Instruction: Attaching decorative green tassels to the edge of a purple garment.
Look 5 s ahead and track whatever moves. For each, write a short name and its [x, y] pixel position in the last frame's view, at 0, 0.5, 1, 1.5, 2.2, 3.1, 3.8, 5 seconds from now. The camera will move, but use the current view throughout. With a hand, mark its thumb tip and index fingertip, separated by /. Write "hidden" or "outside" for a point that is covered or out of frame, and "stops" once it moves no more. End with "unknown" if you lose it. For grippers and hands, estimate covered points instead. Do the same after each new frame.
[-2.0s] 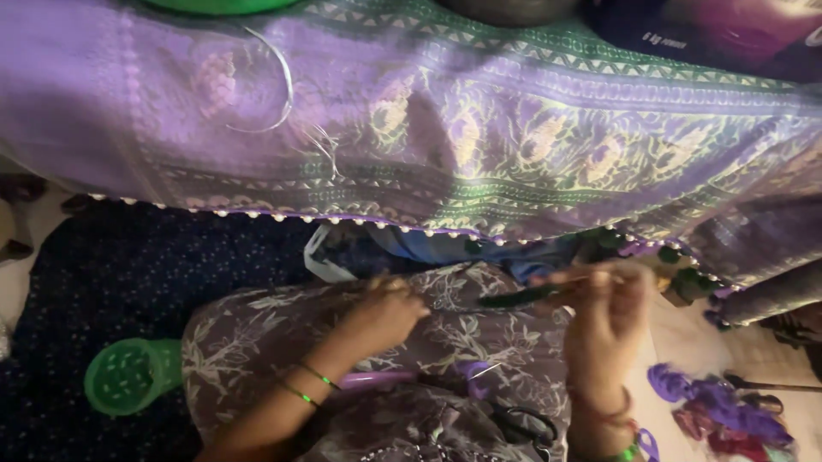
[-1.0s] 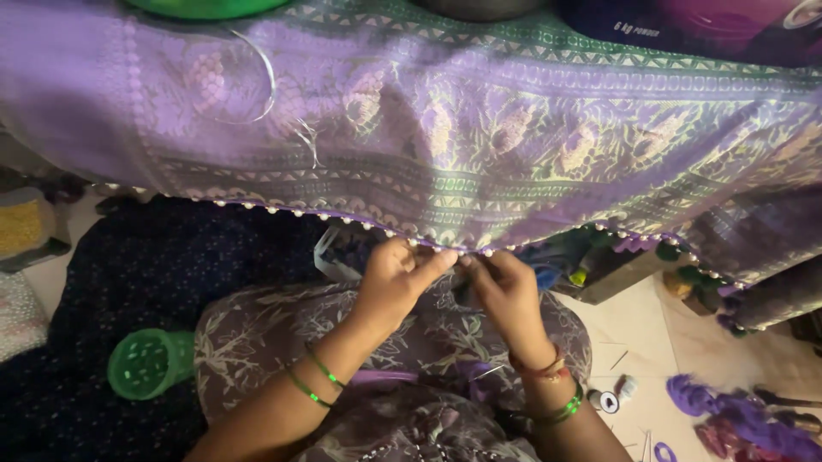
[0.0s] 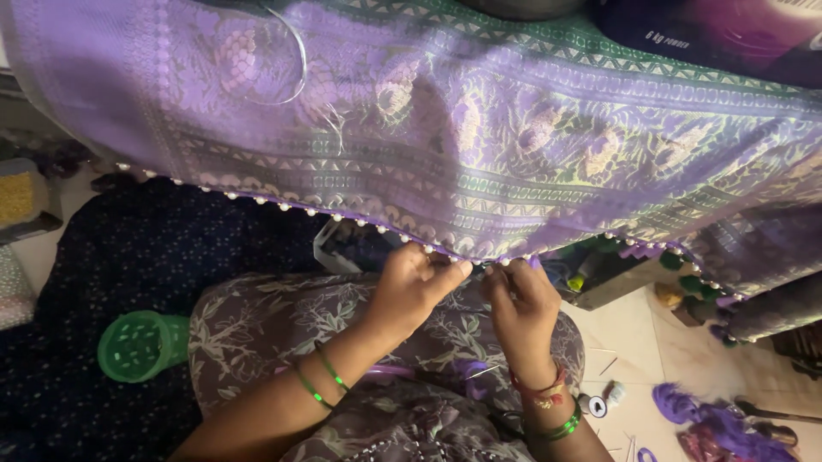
green thread tassel: [479, 272] [470, 273] [468, 274] [468, 276] [467, 276] [444, 278] [459, 299] [476, 263]
metal needle: hidden hidden hidden hidden hidden [500, 239] [498, 344] hidden
left hand: [463, 266]/[468, 254] [454, 268]/[458, 253] [451, 268]/[448, 256] [453, 269]/[447, 258] [455, 264]/[462, 273] [445, 253]/[467, 255] [455, 275]/[455, 264] [458, 266]/[449, 259]
right hand: [492, 271]/[495, 273] [493, 272]/[495, 265] [486, 268]/[492, 268] [484, 272]/[487, 271] [463, 273]/[478, 244] [536, 225]/[543, 222] [514, 346]/[507, 337] [461, 263]/[453, 258]

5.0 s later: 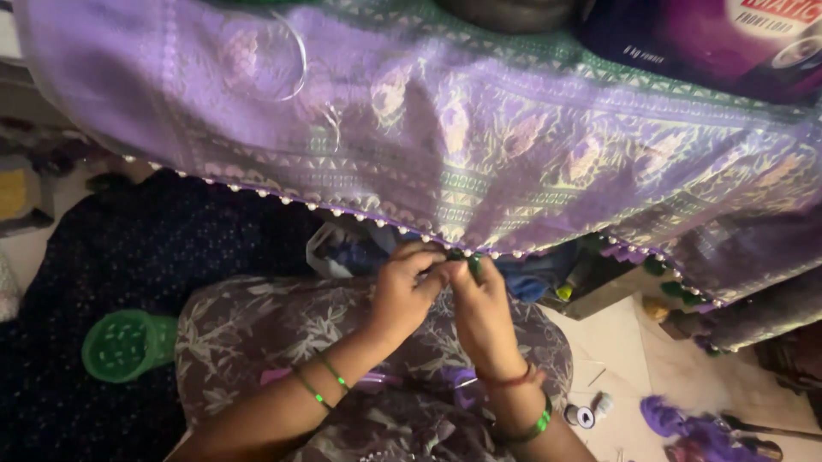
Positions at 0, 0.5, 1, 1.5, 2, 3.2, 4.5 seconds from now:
green thread tassel: [473, 266] [480, 270] [476, 260] [472, 250] [468, 240] [467, 233] [452, 270]
purple patterned saree: [443, 141] [454, 140] [475, 132] [472, 126] [463, 117] [446, 114] [459, 113]
thin silver thread: [334, 123] [334, 123] [375, 155] [410, 187] hidden hidden [460, 242]
left hand: [455, 268]/[447, 262] [468, 260]/[471, 270] [468, 250]/[465, 246] [466, 243]/[463, 237] [449, 233]/[459, 236] [448, 227]/[458, 232] [452, 247]/[461, 244]
right hand: [458, 266]/[451, 261] [468, 271]/[450, 276] [397, 169]/[409, 153] [447, 206]/[453, 207] [613, 312]/[604, 308] [437, 290]/[450, 256] [465, 254]/[471, 232]

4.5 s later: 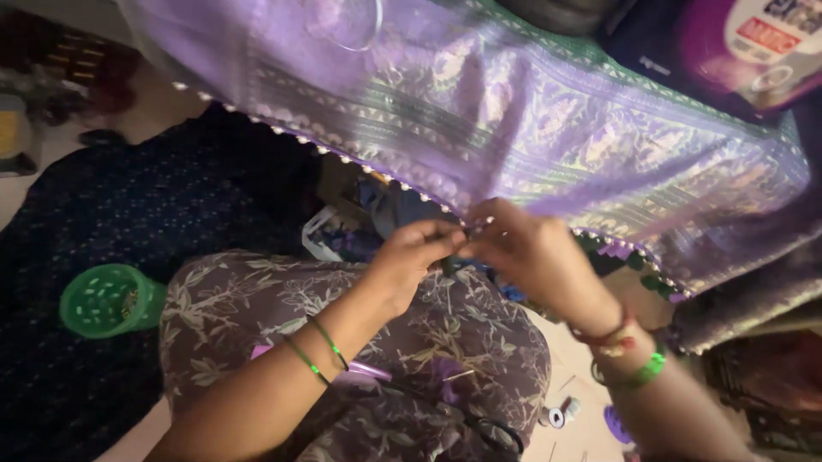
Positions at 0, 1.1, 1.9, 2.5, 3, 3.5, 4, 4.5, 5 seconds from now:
green thread tassel: [453, 262] [450, 259] [466, 246] [456, 252] [450, 241] [451, 248] [464, 252] [453, 265] [457, 257]
purple patterned saree: [482, 113] [475, 117] [483, 125] [473, 121] [467, 117] [460, 121] stops
thin silver thread: [473, 231] [455, 260] [460, 240] [459, 233] [440, 226] [448, 245] [448, 274] [447, 257] [448, 264]
left hand: [458, 239]/[465, 238] [449, 244]/[453, 243] [463, 247]/[461, 243] [452, 228]/[445, 239] [441, 224]/[435, 220] [440, 254]/[436, 251] [452, 268]/[451, 262] [445, 259]/[444, 255] [450, 258]/[446, 256]
right hand: [474, 244]/[481, 224] [476, 253]/[480, 240] [486, 240]/[489, 228] [466, 235]/[463, 240] [465, 233]/[464, 235] [484, 255]/[483, 244] [487, 292]/[479, 274] [471, 258]/[471, 235] [478, 252]/[474, 238]

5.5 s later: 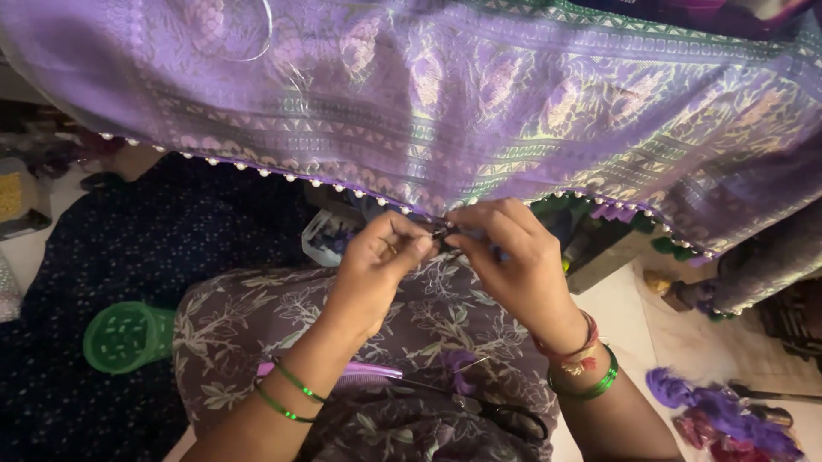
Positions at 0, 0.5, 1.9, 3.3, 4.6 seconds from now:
thin silver thread: [439, 239] [439, 237] [436, 248] [435, 253] [436, 257]
left hand: [426, 244]/[424, 240] [423, 245]/[419, 241] [429, 254]/[426, 252] [426, 257]/[422, 255] [429, 265]/[424, 260]
right hand: [454, 241]/[456, 218] [449, 247]/[456, 235] [453, 242]/[447, 230] [448, 254]/[461, 230] [459, 250]/[458, 241]

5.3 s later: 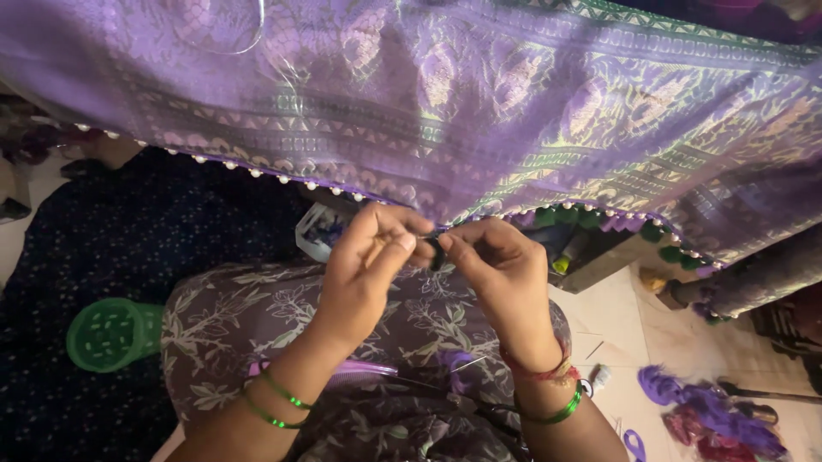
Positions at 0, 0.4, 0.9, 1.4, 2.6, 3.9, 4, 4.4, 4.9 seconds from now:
thin silver thread: [430, 237] [433, 229] [431, 228] [433, 237] hidden [439, 263] [436, 261] [452, 264] [439, 260]
left hand: [410, 238]/[414, 236] [418, 231]/[417, 218] [422, 232]/[420, 232] [414, 239]/[416, 240] [428, 258]/[428, 253] [440, 277]/[434, 262] [441, 281]/[435, 266] [431, 244]/[454, 220] [428, 249]/[419, 254]
right hand: [447, 242]/[449, 241] [446, 237]/[448, 237] [442, 233]/[447, 230] [452, 242]/[457, 231] [452, 259]/[442, 236] [450, 257]/[451, 253] [447, 259]/[449, 254] [458, 261]/[462, 252] [476, 268]/[454, 250]

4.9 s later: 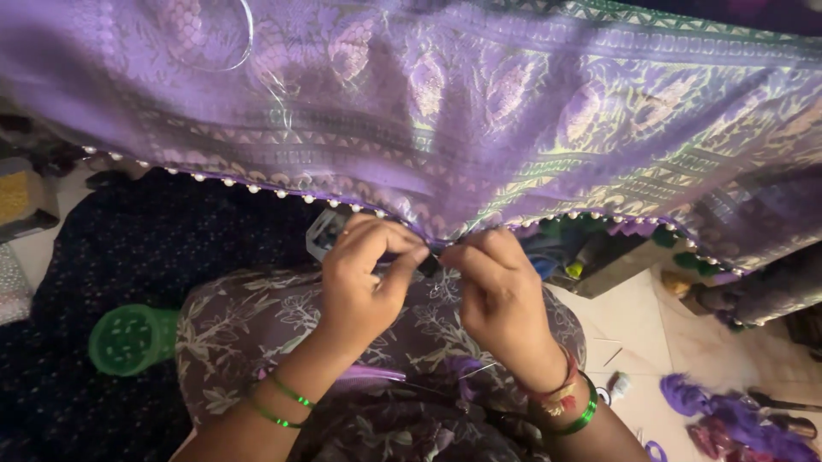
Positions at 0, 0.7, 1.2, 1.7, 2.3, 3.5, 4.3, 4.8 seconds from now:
green thread tassel: [430, 263] hidden hidden hidden hidden [427, 261] [441, 221] [441, 221]
thin silver thread: [435, 259] [447, 257] [403, 244] [416, 241] [438, 247] [428, 250] [430, 248] [431, 217]
black-handled scissors: [475, 404] [475, 404] [475, 404] [475, 404] [475, 404] [475, 404] [475, 404] [537, 432]
left hand: [424, 248]/[414, 253] [436, 257]/[441, 243] [412, 246]/[410, 249] [411, 243]/[404, 243] [433, 253]/[426, 247] [407, 242]/[411, 241] [423, 248]/[421, 245] [423, 230]/[418, 229]
right hand: [474, 267]/[451, 250] [461, 261]/[457, 246] [424, 247]/[423, 235] [432, 243]/[421, 225] [446, 255]/[444, 237] [458, 251]/[465, 253] [487, 313]/[485, 301] outside/[562, 446]

